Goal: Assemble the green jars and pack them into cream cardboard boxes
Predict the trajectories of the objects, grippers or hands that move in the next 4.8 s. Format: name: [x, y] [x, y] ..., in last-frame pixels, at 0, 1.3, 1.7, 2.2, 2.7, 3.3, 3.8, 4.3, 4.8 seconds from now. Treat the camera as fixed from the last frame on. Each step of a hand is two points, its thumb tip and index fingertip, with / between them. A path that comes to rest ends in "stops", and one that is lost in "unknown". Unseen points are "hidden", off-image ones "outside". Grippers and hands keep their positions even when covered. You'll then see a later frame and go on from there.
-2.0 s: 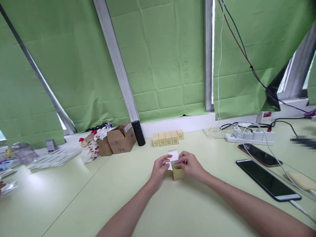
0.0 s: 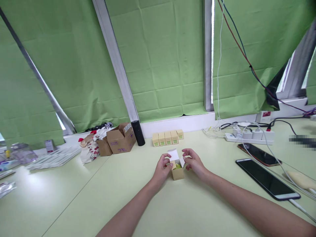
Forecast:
right hand: [184, 159]/[183, 152] [178, 161]/[180, 155] [178, 163]/[179, 156] [177, 162]/[179, 157] [179, 161]/[179, 156] [180, 163]/[179, 162] [181, 166]/[180, 166] [182, 167]/[182, 168] [183, 170]/[181, 170]

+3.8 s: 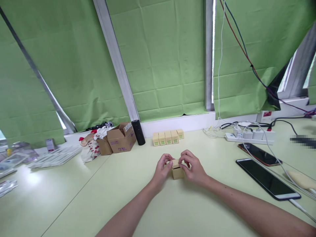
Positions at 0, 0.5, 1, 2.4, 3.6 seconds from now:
small cream cardboard box: [177, 170] [177, 170] [177, 170] [177, 165] [185, 141]
left hand: [174, 161]/[172, 160] [174, 162]/[172, 161] [175, 164]/[173, 161] [168, 165]/[169, 159] [165, 167]/[168, 163]
right hand: [181, 165]/[180, 166] [182, 166]/[182, 168] [183, 169]/[181, 169] [188, 162]/[182, 154] [187, 145]/[187, 138]

